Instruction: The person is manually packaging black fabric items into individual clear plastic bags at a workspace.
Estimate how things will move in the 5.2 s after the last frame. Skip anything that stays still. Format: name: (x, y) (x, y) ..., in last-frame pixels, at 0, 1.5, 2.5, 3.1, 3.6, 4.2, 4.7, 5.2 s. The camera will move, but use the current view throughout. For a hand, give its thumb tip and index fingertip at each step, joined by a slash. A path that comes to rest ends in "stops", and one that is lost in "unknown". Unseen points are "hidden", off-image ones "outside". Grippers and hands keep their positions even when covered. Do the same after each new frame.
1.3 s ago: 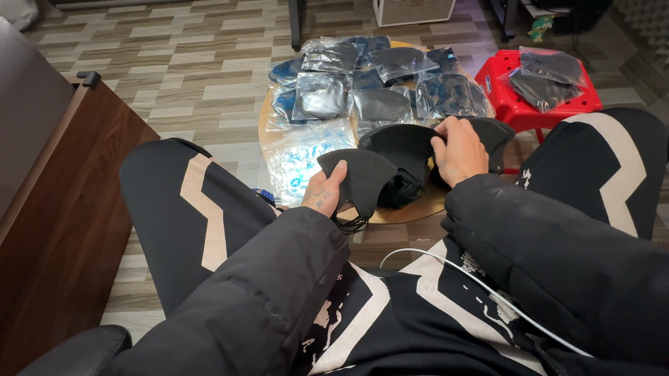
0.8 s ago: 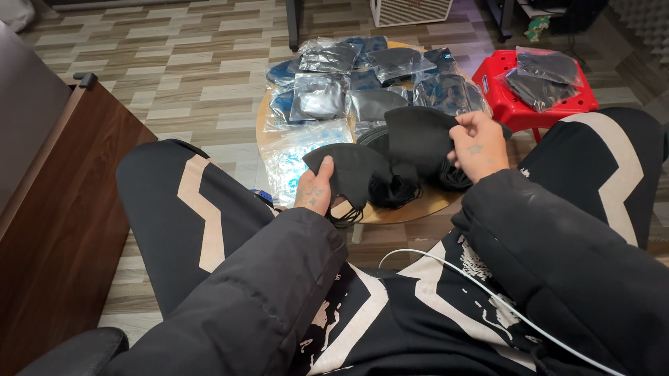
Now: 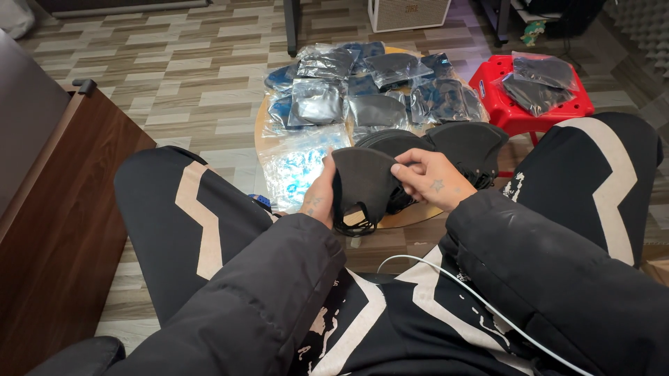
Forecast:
stack of black fabric masks: (360, 185) (349, 183) (351, 185) (344, 180) (356, 185) (368, 190) (374, 187) (364, 181)
black fabric mask: (364, 180) (350, 179) (351, 180) (345, 176) hidden hidden hidden hidden
black fabric mask: (395, 143) (395, 143) (393, 150) (409, 143) (364, 180) (374, 185) (376, 182) (365, 177)
left hand: (338, 149)/(348, 162) (333, 167)/(332, 177) (343, 166)/(334, 172) (335, 165)/(327, 170) (353, 162)/(346, 163) (353, 159)/(354, 171) (336, 150)/(351, 144) (356, 159)/(354, 169)
right hand: (397, 170)/(395, 165) (402, 152)/(405, 152) (423, 152)/(430, 144) (444, 133)/(442, 128) (395, 167)/(394, 158) (390, 164)/(386, 175) (393, 160)/(387, 177) (389, 149)/(388, 160)

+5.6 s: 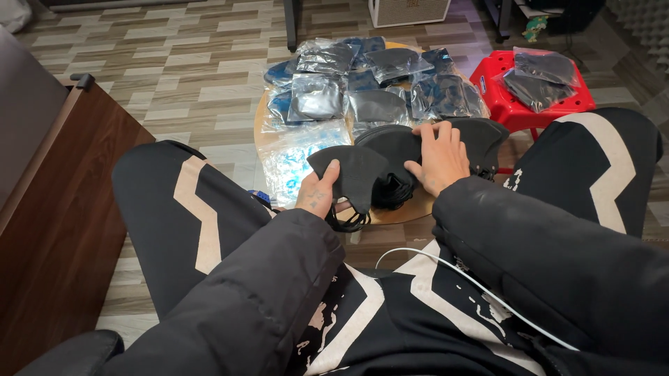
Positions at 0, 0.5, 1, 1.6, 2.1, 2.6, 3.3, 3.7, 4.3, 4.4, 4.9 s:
stack of black fabric masks: (351, 178) (351, 179) (341, 174) (358, 183) (368, 188) (376, 185) (358, 179) (355, 178) stops
black fabric mask: (390, 146) (393, 148) (419, 150) (366, 177) (374, 183) (377, 179) (360, 175) (356, 174) stops
black fabric mask: hidden hidden hidden (392, 140) (392, 140) (392, 140) (392, 140) (392, 140) (395, 145) (397, 144) (408, 135)
left hand: (339, 160)/(334, 167) (342, 162)/(336, 165) (333, 157)/(327, 161) (353, 155)/(350, 160) (355, 155)/(357, 167) (336, 145)/(354, 141) (348, 160)/(345, 168) (349, 161)/(341, 166) (345, 163)/(339, 167) stops
right hand: (410, 163)/(419, 138) (420, 145)/(427, 139) (450, 132)/(445, 128) (395, 165)/(394, 166) (389, 160)/(386, 170) (393, 156)/(386, 174) (403, 152)/(402, 158) (406, 174)/(402, 165) (422, 146)/(428, 134) (427, 140)/(431, 130) (443, 124)/(440, 118)

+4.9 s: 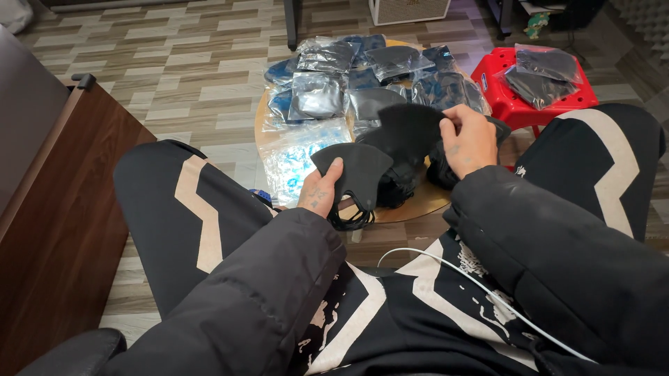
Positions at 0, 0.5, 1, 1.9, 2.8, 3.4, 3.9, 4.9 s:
stack of black fabric masks: (353, 175) (354, 178) (365, 180) (372, 179) (349, 176) (343, 174) (352, 178) (370, 178)
black fabric mask: (410, 133) (368, 169) (368, 173) (373, 173) (349, 172) (343, 169) hidden hidden
black fabric mask: hidden (392, 137) (392, 137) (392, 137) (392, 137) (415, 136) (372, 167) (372, 173)
left hand: (344, 157)/(340, 163) (349, 153)/(343, 157) (339, 142)/(348, 161) (336, 139)/(357, 140) (340, 159)/(328, 164) (333, 157)/(323, 162) (351, 157)/(346, 155) (332, 140)/(350, 133)
right hand: (445, 122)/(442, 116) (400, 157)/(396, 154) (395, 163)/(391, 166) (390, 151)/(386, 168) (412, 158)/(417, 147) (445, 129)/(444, 124) (398, 156)/(401, 153) (388, 153)/(382, 170)

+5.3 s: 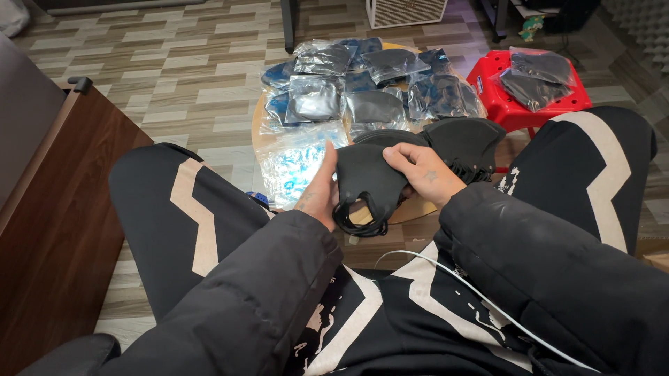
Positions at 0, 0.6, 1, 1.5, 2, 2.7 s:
stack of black fabric masks: (369, 182) (350, 178) (351, 179) (350, 179) (335, 171) (361, 184)
black fabric mask: (369, 176) (349, 174) (350, 176) (350, 175) (335, 167) hidden
black fabric mask: (391, 139) (391, 139) (391, 139) (392, 149) (390, 162) (367, 177)
left hand: (341, 145)/(355, 151) (340, 160)/(330, 165) (340, 162)/(329, 166) (340, 162)/(330, 166) (327, 156)/(322, 160) (343, 149)/(349, 161)
right hand: (383, 153)/(380, 166) (402, 174)/(402, 164) (409, 167)/(415, 157) (424, 143)/(428, 138) (419, 144)/(416, 137) (393, 165)/(394, 164)

